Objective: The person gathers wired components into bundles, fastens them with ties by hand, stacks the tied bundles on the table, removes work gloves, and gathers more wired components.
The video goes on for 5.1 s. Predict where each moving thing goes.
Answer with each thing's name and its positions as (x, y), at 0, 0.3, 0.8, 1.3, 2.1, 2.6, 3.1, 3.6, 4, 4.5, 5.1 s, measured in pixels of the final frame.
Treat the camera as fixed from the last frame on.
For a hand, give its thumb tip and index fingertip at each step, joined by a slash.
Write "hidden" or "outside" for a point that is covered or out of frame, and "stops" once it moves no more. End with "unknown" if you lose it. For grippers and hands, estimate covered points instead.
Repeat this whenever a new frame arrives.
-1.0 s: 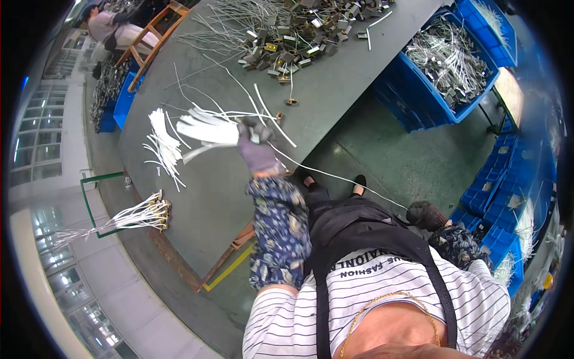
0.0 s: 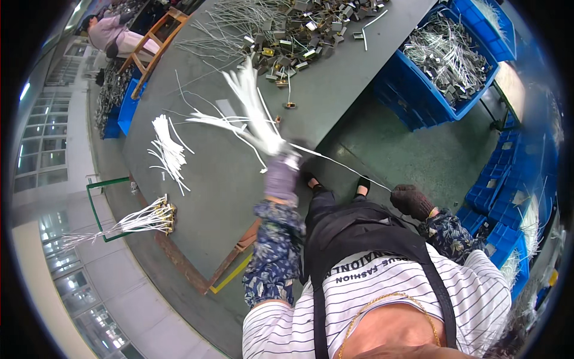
bunch of white sleeves: (257, 121) (275, 101) (244, 104) (222, 89) (246, 98) (222, 99) (276, 88) (222, 68) (241, 97) (204, 93) (179, 94)
metal component with long wire: (330, 160) (305, 140) hidden hidden hidden hidden hidden hidden hidden hidden hidden
brass component with long wire: (290, 83) (290, 83) (295, 85) (328, 144) (296, 126) (252, 124) stops
metal component with long white wire: hidden hidden hidden hidden hidden (284, 66) (343, 148) (332, 145) (326, 139) (312, 147) (290, 134)
left hand: (290, 140)/(296, 141) (277, 131)/(276, 138) (279, 118)/(286, 121) (252, 88)/(259, 89) (275, 117)/(274, 122) (247, 114)/(254, 119) (302, 98)/(310, 100) (259, 72)/(265, 74) (283, 107)/(291, 110) (226, 88)/(234, 86) (204, 105)/(209, 106)
right hand: (395, 196)/(396, 202) (326, 161)/(322, 154) (314, 133)/(316, 125) (409, 219)/(410, 224) (328, 146)/(332, 138) (293, 79)/(299, 77) (397, 211)/(398, 212) (410, 212)/(409, 217) (405, 201)/(405, 205) (400, 204)/(400, 208) (367, 177)/(368, 181)

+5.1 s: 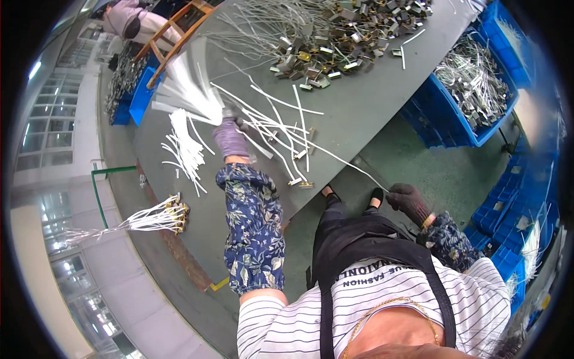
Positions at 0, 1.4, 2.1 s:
bunch of white sleeves: (199, 94) (203, 120) (308, 103)
metal component with long white wire: (316, 146) (324, 171) (311, 55)
left hand: (227, 108)/(231, 109) (233, 117)/(245, 115) (339, 128)/(346, 132)
right hand: (390, 196)/(389, 200) (405, 213)/(406, 215) (379, 171)/(377, 174)

